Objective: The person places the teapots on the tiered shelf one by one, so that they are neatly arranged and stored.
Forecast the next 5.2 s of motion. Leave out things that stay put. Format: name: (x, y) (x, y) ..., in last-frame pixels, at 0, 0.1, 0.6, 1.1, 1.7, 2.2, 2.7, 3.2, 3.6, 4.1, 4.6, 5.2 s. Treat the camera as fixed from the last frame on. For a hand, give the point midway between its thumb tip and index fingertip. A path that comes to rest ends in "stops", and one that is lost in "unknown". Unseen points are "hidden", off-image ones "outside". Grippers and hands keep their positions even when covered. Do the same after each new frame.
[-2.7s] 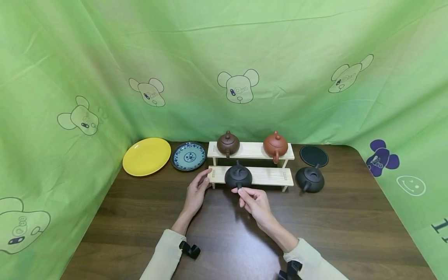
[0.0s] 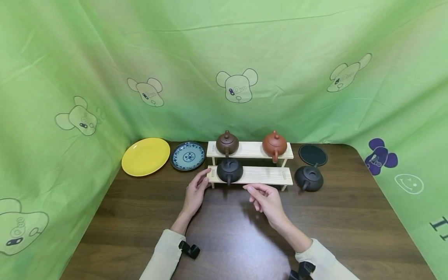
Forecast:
right hand: (250, 189) (253, 191) (269, 192) (285, 195) (305, 197) (311, 194) (304, 189) (306, 189) (312, 189) (310, 191) (316, 192) (308, 200)

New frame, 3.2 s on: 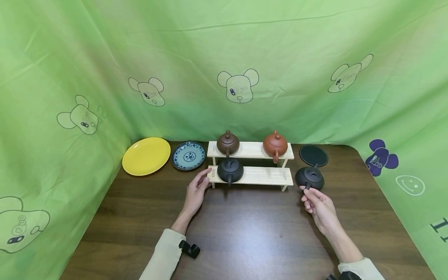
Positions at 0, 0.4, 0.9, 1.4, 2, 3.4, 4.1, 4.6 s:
black clay teapot: (309, 178) (310, 180) (309, 180) (314, 180) (306, 184) (274, 177) (272, 172) (272, 171)
right hand: (306, 190) (312, 190) (311, 191) (316, 193) (308, 201) (277, 195) (274, 186) (278, 188)

